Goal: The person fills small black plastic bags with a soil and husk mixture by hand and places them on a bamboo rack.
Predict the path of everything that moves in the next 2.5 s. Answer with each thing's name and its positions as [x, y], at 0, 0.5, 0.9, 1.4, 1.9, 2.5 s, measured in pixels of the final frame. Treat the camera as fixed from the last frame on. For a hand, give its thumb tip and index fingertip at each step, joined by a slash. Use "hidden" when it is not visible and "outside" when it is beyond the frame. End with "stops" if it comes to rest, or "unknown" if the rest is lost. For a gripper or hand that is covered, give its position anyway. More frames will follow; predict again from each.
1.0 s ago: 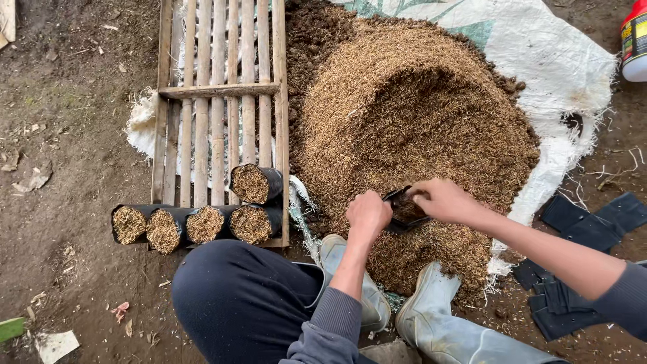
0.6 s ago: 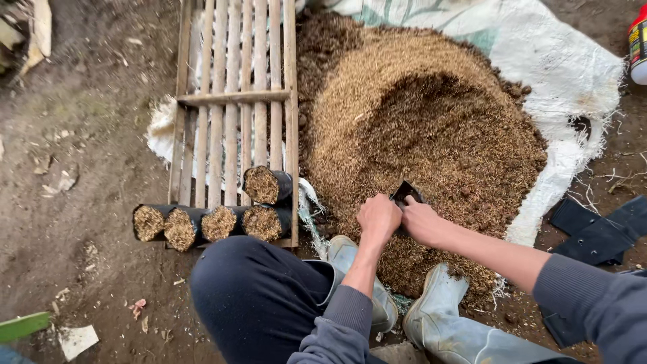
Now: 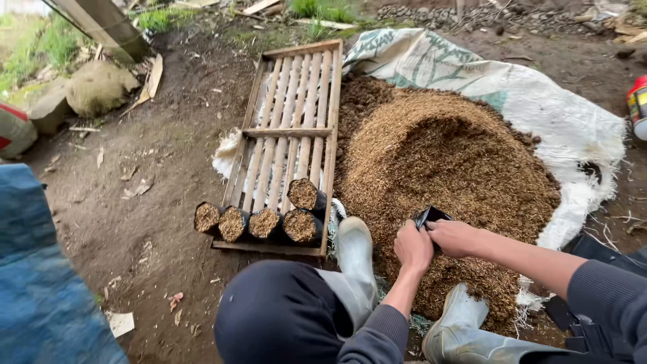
small black plastic bag: [431, 220] [430, 220] [435, 218] [425, 226] [425, 236] [436, 237]
left hand: [420, 228]/[417, 232] [422, 229]/[418, 230] [427, 221]/[423, 224] [411, 227]/[405, 226] [416, 239]/[413, 249] [419, 249]/[416, 249]
right hand: [443, 244]/[434, 239] [443, 244]/[436, 242] [446, 245]/[435, 239] [449, 241]/[432, 224] [428, 260]/[429, 263] [447, 268]/[438, 264]

